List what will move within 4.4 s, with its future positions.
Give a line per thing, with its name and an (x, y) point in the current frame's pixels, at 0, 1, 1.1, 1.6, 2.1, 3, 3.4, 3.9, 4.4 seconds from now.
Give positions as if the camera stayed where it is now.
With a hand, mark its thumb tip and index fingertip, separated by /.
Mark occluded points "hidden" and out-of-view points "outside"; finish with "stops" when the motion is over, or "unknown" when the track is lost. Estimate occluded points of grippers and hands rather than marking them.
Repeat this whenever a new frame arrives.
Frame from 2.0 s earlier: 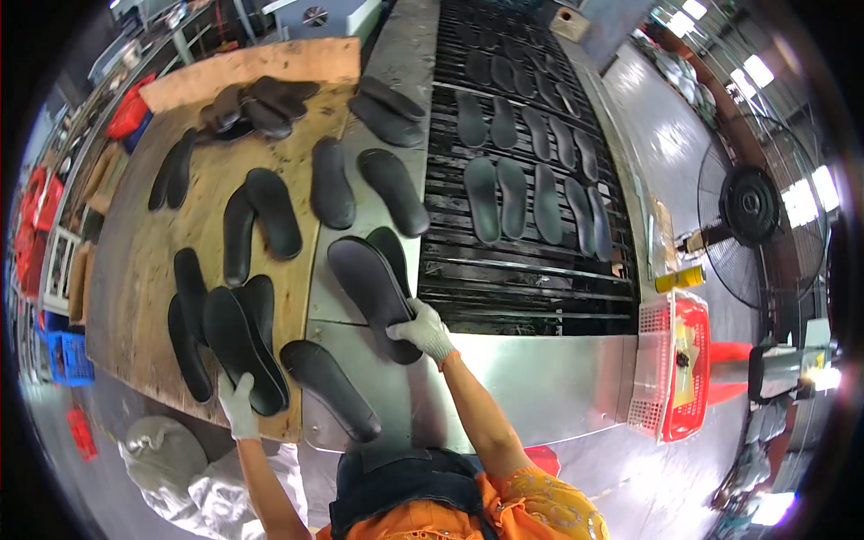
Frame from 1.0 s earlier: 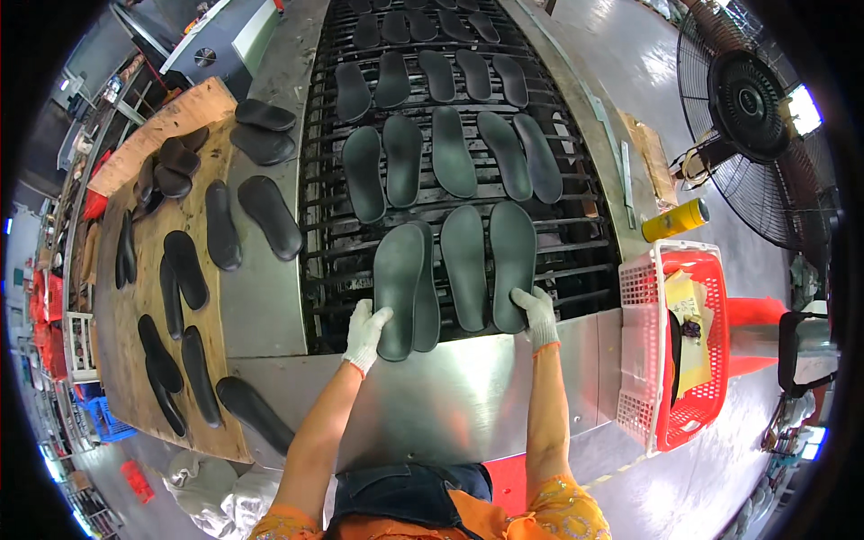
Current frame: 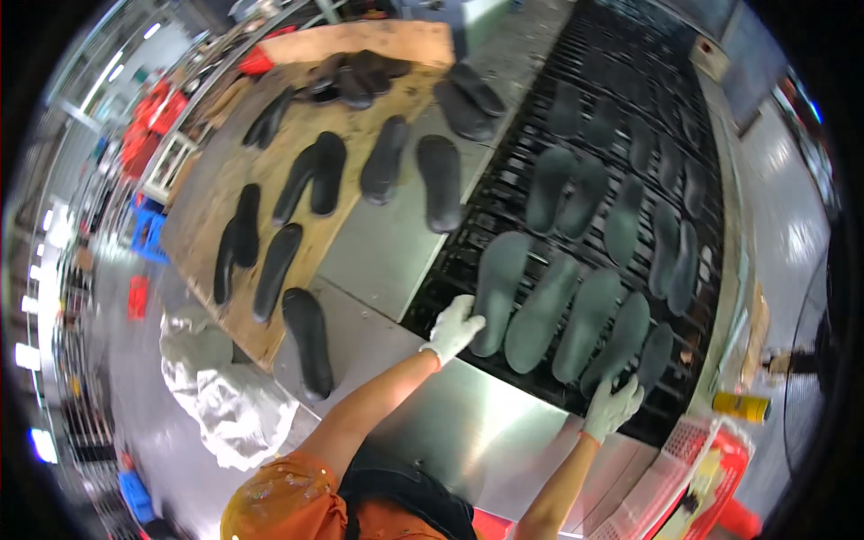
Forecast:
black insole: (618, 343) (602, 278) stops
black insole: (327, 171) (327, 171) (327, 171) (347, 168) (323, 289) (335, 334) (335, 334) (335, 334) (344, 327)
black insole: (296, 184) (296, 184) (300, 175) (337, 154) (334, 219) (300, 259) (296, 281) (314, 306) (376, 363)
black insole: (477, 89) (477, 89) (477, 89) (466, 108) (394, 202) (375, 227) (348, 239) (353, 312) (417, 360)
black insole: (440, 182) (439, 147) (470, 106) (458, 95) (383, 178) (393, 200) (340, 226) (341, 315) (413, 372)
black insole: (463, 112) (463, 112) (463, 112) (451, 124) (389, 226) (362, 260) stops
black insole: (385, 158) (385, 158) (385, 158) (385, 158) (356, 264) (348, 319) stops
left hand: (480, 318)/(474, 303) (296, 223)/(288, 205) (296, 213)/(285, 191) (325, 191)/(323, 160) (325, 268)/(321, 234) (299, 297)/(302, 272) (300, 308)/(305, 285) (320, 349)/(328, 325) (344, 354)/(360, 337)
right hand: (610, 382)/(637, 377) (458, 194)/(480, 152) (482, 157)/(503, 119) (496, 116)/(488, 98) (436, 230)/(425, 195) (415, 220)/(419, 214) (354, 247)/(374, 235) (351, 346)/(368, 319) (424, 389)/(435, 365)

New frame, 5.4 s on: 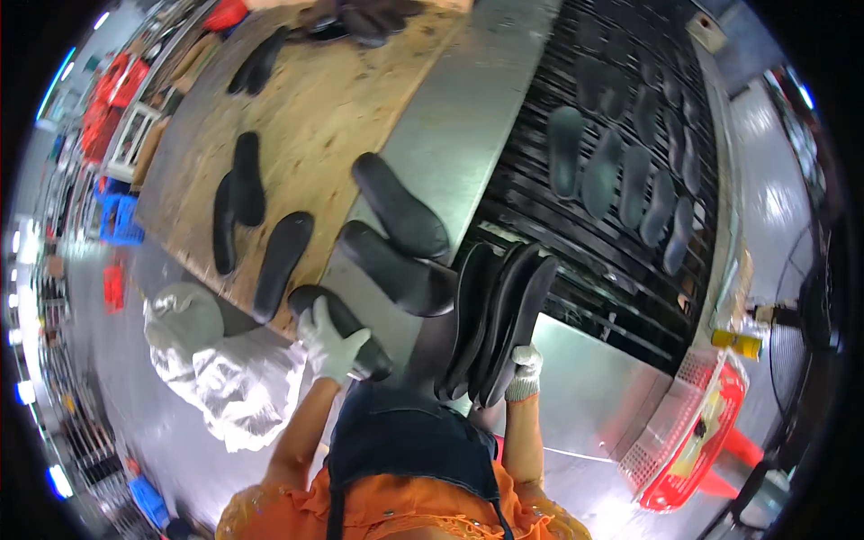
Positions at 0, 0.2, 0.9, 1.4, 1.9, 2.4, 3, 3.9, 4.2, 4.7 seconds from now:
black insole: (340, 332) (338, 332) (471, 259) (544, 243) (555, 235) (561, 224) (552, 193) stops
black insole: (468, 317) (502, 298) (584, 268) (597, 241) stops
black insole: (491, 321) (525, 303) (604, 271) (628, 276) (630, 252) stops
black insole: (506, 324) (533, 307) (614, 266) (636, 275) (647, 274) (650, 275) (644, 255) stops
black insole: (524, 328) (557, 315) (633, 281) (651, 293) (657, 295) (664, 281) stops
black insole: (400, 204) (400, 204) (400, 204) (400, 204) (400, 204) (400, 204) (400, 204) (409, 193) (395, 277) (384, 241)
black insole: (396, 267) (396, 267) (396, 267) (396, 267) (396, 267) (396, 267) (396, 267) (396, 267) (372, 289) (354, 273)
black insole: (282, 265) (282, 265) (282, 265) (282, 265) (282, 265) (282, 265) (282, 265) (298, 246) (304, 251) (311, 258)
left hand: (366, 335)/(323, 297) (363, 325)/(309, 300) (461, 259)/(464, 232) (530, 251)/(534, 227) (537, 242)/(539, 224) (538, 242)/(530, 212) (436, 261)/(430, 248) (297, 280)/(274, 246) (306, 285)/(282, 249) (314, 288)/(286, 252)
right hand: (514, 354)/(504, 321) (538, 335)/(538, 312) (611, 288)/(608, 274) (630, 303)/(629, 295) (642, 303)/(642, 299) (640, 301)/(665, 292) (601, 266)/(618, 248) (415, 221)/(425, 201) (417, 318)/(430, 287) (380, 302)/(407, 270)

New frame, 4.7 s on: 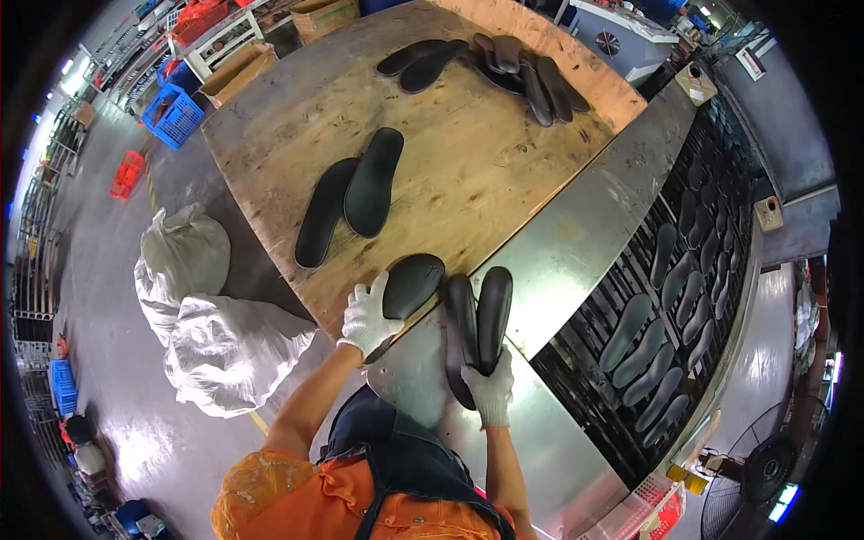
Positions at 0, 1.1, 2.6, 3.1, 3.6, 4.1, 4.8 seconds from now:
black insole: (493, 319) (440, 333) (448, 333) (494, 339) (586, 395) (648, 412) (669, 423)
black insole: (460, 337) (419, 333) (443, 310) (487, 318) (581, 379) (649, 397) (660, 423)
black insole: (405, 293) (408, 325) (430, 301) (472, 307) (566, 357) (601, 373) (638, 390)
black insole: (373, 181) (373, 181) (384, 185) (341, 213) (513, 334) (604, 376) (617, 374)
black insole: (325, 212) (325, 212) (325, 212) (323, 190) (511, 313) (615, 359) (620, 386)
left hand: (398, 324)/(383, 275) (406, 324)/(424, 323) (387, 207)/(372, 200) (331, 226)/(323, 222) (486, 338)/(480, 328) (583, 368)/(578, 363) (594, 368)/(588, 361)
right hand: (466, 369)/(496, 350) (434, 355)/(456, 335) (442, 364)/(444, 343) (469, 364)/(482, 339) (549, 399)/(561, 387) (616, 415)/(621, 413) (635, 420)/(651, 424)

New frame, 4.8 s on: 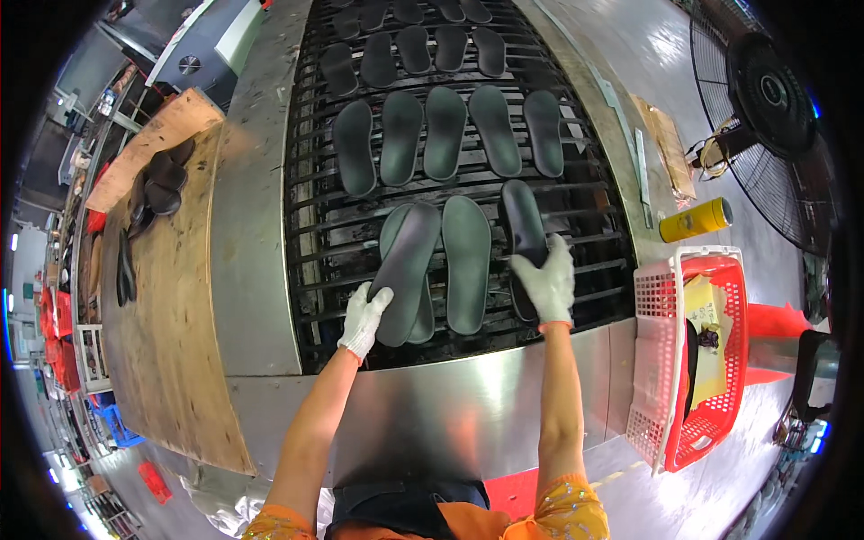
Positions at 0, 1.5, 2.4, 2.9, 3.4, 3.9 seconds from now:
black insole: (525, 243) (193, 348) stops
black insole: (513, 256) (171, 345) stops
black insole: (405, 273) (154, 319) stops
black insole: (409, 286) (138, 345) stops
black insole: (128, 266) (128, 266) (128, 266) (136, 259) (148, 276) (175, 355)
black insole: (124, 272) (124, 272) (126, 260) (127, 232) (122, 252) (143, 313)
black insole: (164, 192) (164, 192) (164, 192) (163, 204) (166, 255) (193, 340)
black insole: (175, 163) (175, 163) (188, 157) (178, 170) (178, 229) (201, 317)
black insole: (187, 146) (187, 146) (191, 145) (185, 173) (178, 218) (201, 306)
black insole: (137, 197) (137, 197) (137, 197) (134, 206) (132, 224) (155, 283)
black insole: hidden hidden hidden hidden (140, 207) (168, 274)
black insole: hidden (138, 208) (138, 208) (128, 208) (126, 224) (143, 275)
left hand: (389, 291)/(388, 287) (203, 349)/(199, 343) (133, 281)/(122, 278) (134, 252)/(124, 244) (151, 281)/(142, 269) (181, 360)/(178, 349)
right hand: (521, 263)/(556, 238) (298, 287)/(299, 257) (191, 155)/(205, 126) (169, 175)/(180, 156) (180, 217)/(180, 209) (208, 305)/(205, 289)

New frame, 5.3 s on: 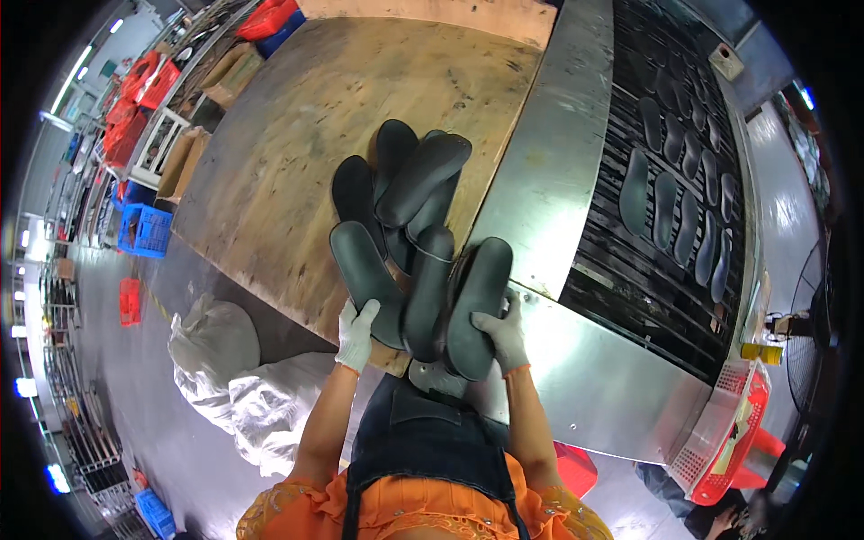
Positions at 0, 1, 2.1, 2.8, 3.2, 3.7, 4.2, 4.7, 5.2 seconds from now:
black insole: (367, 283) (490, 310) (640, 336) (674, 276) (681, 265) stops
black insole: (428, 293) (453, 308) (610, 356) (637, 265) (642, 239) stops
black insole: (478, 308) (512, 352) (650, 369) (692, 291) (697, 294) (712, 294) stops
black insole: (459, 290) (501, 321) (657, 344) (696, 279) (700, 282) (701, 274) stops
black insole: (424, 180) (424, 180) (424, 180) (424, 180) (424, 180) (424, 180) (434, 167) (428, 164) (386, 169)
black insole: (432, 209) (432, 209) (432, 209) (432, 209) (432, 209) (432, 209) (432, 209) (432, 209) (433, 174)
left hand: (374, 301)/(371, 287) (449, 337)/(435, 308) (590, 367)/(584, 334) (607, 276)/(612, 253) (605, 274)/(605, 254) (569, 273)/(567, 261) (433, 215)/(417, 183) (413, 208)/(388, 186) (383, 205)/(362, 199)
right hand: (475, 315)/(495, 291) (508, 357)/(514, 342) (626, 372)/(625, 358) (680, 295)/(675, 290) (692, 303)/(694, 301) (709, 314)/(716, 308) (630, 313)/(638, 299) (458, 251)/(470, 233) (436, 202)/(434, 191)

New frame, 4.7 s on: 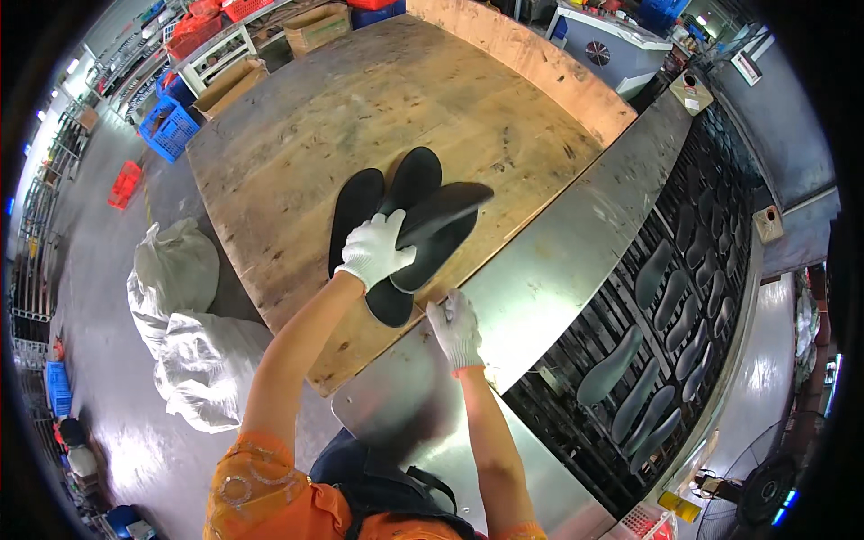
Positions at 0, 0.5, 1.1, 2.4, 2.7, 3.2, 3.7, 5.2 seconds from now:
black insole: (352, 216) (352, 216) (350, 244) (378, 306) (434, 351) (522, 415) (586, 401) hidden
black insole: (439, 213) (397, 197) (348, 219) (367, 301) (383, 336) (511, 401) (585, 408) hidden
black insole: (436, 250) (438, 225) (424, 228) (419, 344) (430, 382) (543, 455) (626, 454) hidden
black insole: (413, 181) (413, 181) (392, 220) (404, 339) (457, 379) (539, 435) (626, 437) hidden
black insole: (389, 300) (389, 300) (389, 300) (397, 351) (451, 381) (532, 421) (586, 444) hidden
left hand: (404, 249)/(392, 216) (379, 232)/(363, 215) (329, 255)/(330, 242) (368, 347)/(356, 319) (379, 388)/(373, 361) (481, 438)/(486, 418) (555, 419)/(556, 409) (505, 419)/(500, 407)
right hand: (428, 307)/(447, 295) (429, 252)/(432, 240) (419, 258)/(424, 240) (423, 366)/(430, 349) (429, 408)/(428, 393) (516, 466)/(519, 449) (606, 457)/(609, 449) (545, 445)/(562, 435)

